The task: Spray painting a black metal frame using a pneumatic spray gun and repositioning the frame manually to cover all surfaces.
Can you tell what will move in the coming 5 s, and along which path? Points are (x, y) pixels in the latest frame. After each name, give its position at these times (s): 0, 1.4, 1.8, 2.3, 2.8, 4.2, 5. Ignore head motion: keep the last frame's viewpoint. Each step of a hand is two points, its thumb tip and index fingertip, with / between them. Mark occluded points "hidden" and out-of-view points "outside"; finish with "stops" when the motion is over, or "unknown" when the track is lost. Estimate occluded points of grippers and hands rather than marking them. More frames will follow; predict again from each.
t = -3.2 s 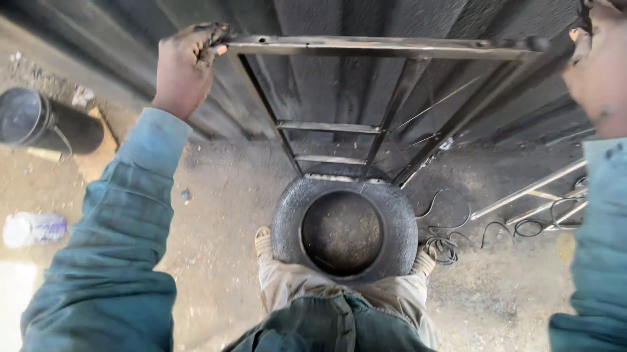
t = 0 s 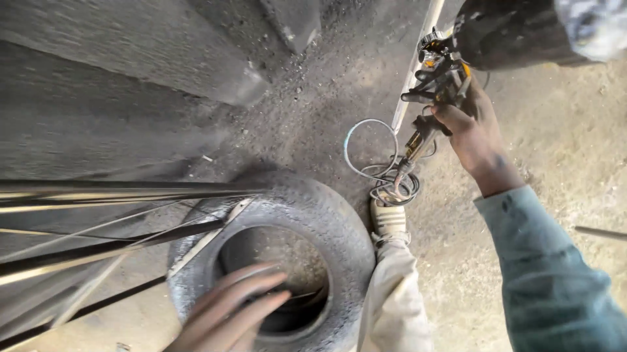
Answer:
pneumatic spray gun: (451, 59) hidden hidden hidden hidden hidden outside
gray air hose: (394, 183) outside outside outside outside outside outside
left hand: (254, 311)/(287, 296) outside outside outside outside outside outside

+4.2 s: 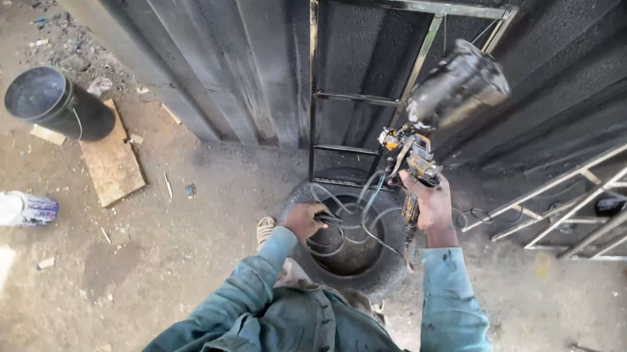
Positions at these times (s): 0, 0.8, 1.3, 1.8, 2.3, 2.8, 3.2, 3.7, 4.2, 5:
pneumatic spray gun: (416, 139) (358, 82) (385, 86) (417, 91) (357, 86) (383, 81) (390, 89) (371, 102) (383, 79) (407, 8)
gray air hose: (338, 227) (325, 217) (324, 213) (328, 208) (321, 207) (317, 206) (325, 205) (324, 208) (327, 205) (329, 204)
left hand: (329, 227)/(328, 212) (313, 216)/(313, 204) (315, 212)/(315, 201) (316, 210)/(319, 200) (310, 208)/(311, 197) (306, 207)/(307, 196) (315, 210)/(317, 198) (312, 210)/(314, 200) (314, 210)/(316, 199) (318, 209)/(319, 197)
right hand: (395, 172)/(407, 159) (345, 109)/(353, 111) (371, 111)/(376, 110) (398, 114)/(406, 113) (347, 112)/(353, 111) (369, 104)/(375, 104) (384, 123)/(391, 117) (371, 138)/(380, 128) (381, 118)/(395, 90) (391, 55)/(398, 52)

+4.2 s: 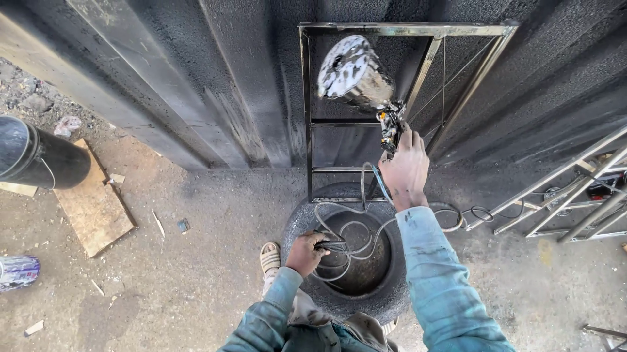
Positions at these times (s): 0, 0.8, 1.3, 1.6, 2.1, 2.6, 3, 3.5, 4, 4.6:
pneumatic spray gun: (387, 112) (416, 48) outside outside outside outside (538, 3) (461, 12) (484, 163) (483, 119)
gray air hose: (341, 244) (342, 242) (348, 239) (356, 236) (362, 236) (364, 236) (360, 237) (354, 239) (357, 249) (351, 250)
left hand: (328, 251)/(328, 239) (332, 249)/(331, 237) (338, 245)/(337, 232) (343, 244)/(343, 232) (347, 244)/(349, 234) (348, 246)/(348, 233) (348, 246)/(349, 234) (340, 248)/(340, 236) (343, 258)/(343, 248) (337, 256)/(337, 245)
right hand: (390, 153)/(403, 124) (402, 99)/(410, 95) (382, 36)/(387, 26) (438, 30)/(453, 30) (521, 27)/(537, 26) (610, 36)/(591, 20) (511, 54)/(517, 45) (438, 72)/(446, 48) (460, 192)/(472, 190) (447, 149)/(461, 140)

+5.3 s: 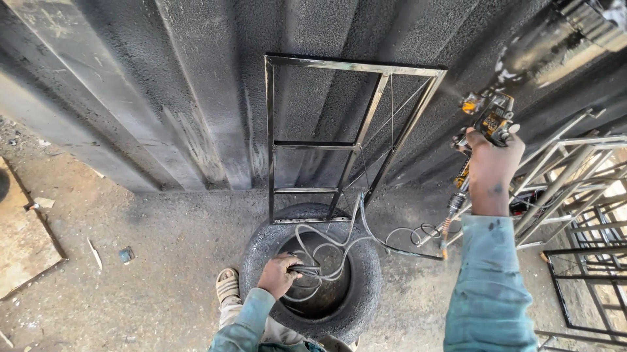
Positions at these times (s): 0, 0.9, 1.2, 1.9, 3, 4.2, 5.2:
pneumatic spray gun: (495, 100) (352, 48) (378, 114) (321, 213) (309, 205) (304, 203) (331, 228)
gray air hose: (315, 267) (307, 262) (311, 264) (302, 276) (304, 270) (302, 272) (302, 289)
left hand: (302, 275)/(302, 263) (294, 271)/(293, 259) (298, 273)/(299, 262) (293, 284)/(292, 277) (296, 279)/(297, 274) (295, 284)/(294, 278) (286, 303)/(294, 295)
right hand: (466, 129)/(477, 126) (346, 91)/(352, 76) (364, 143)/(367, 134) (311, 231)/(324, 231) (303, 221)/(312, 219) (297, 218)/(300, 215) (322, 243)/(334, 246)

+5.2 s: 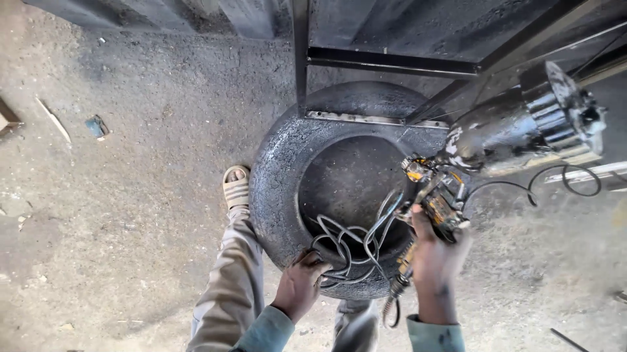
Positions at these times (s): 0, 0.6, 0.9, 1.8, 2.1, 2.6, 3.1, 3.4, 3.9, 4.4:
pneumatic spray gun: (443, 176) (399, 165) (430, 170) (404, 158) (442, 167) (385, 162) (386, 168) (392, 170) (489, 186) (480, 182)
gray air hose: (347, 254) (333, 242) (337, 245) (334, 243) (337, 242) (330, 240) (326, 239) (329, 244) (344, 246) (350, 245)
left hand: (317, 273)/(332, 264) (307, 265)/(325, 254) (308, 268)/(327, 258) (310, 268)/(325, 257) (312, 267)/(327, 257) (308, 270)/(327, 258) (311, 270)/(327, 257) (315, 273)/(328, 261) stops
right hand: (412, 210)/(439, 216) (375, 190)/(388, 184) (405, 192)/(423, 190) (381, 184)/(398, 178) (411, 186)/(426, 179) (363, 185)/(373, 188) (367, 198)/(385, 199) (374, 195)/(377, 189) (460, 199)/(463, 195) (454, 198)/(460, 198)

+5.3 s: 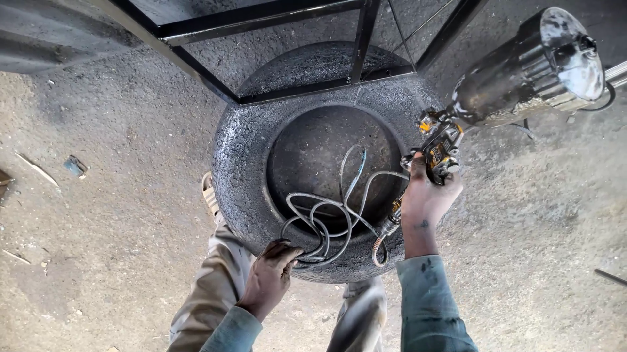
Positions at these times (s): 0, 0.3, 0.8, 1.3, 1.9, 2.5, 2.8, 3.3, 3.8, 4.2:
pneumatic spray gun: (449, 129) (439, 136) (444, 135) (417, 147) outside outside (505, 100) (526, 78) hidden outside
gray air hose: (317, 227) (318, 230) (315, 233) (314, 230) (366, 246) (415, 265) (406, 251) (453, 237) (505, 317) (573, 317)
left hand: (284, 269)/(301, 250) (286, 268)/(302, 252) (287, 266)/(300, 252) (286, 265)/(297, 251) (338, 269)/(347, 255) (391, 316)/(422, 288) (394, 306)/(407, 281) (451, 281)/(454, 258) outside/(508, 340) outside/(563, 341)
right hand: (413, 157)/(427, 153) (407, 164)/(427, 162) (412, 165)/(440, 169) (388, 173)/(398, 174) outside (592, 238)/(581, 230) (488, 151)/(483, 149) (521, 120)/(524, 103) unknown

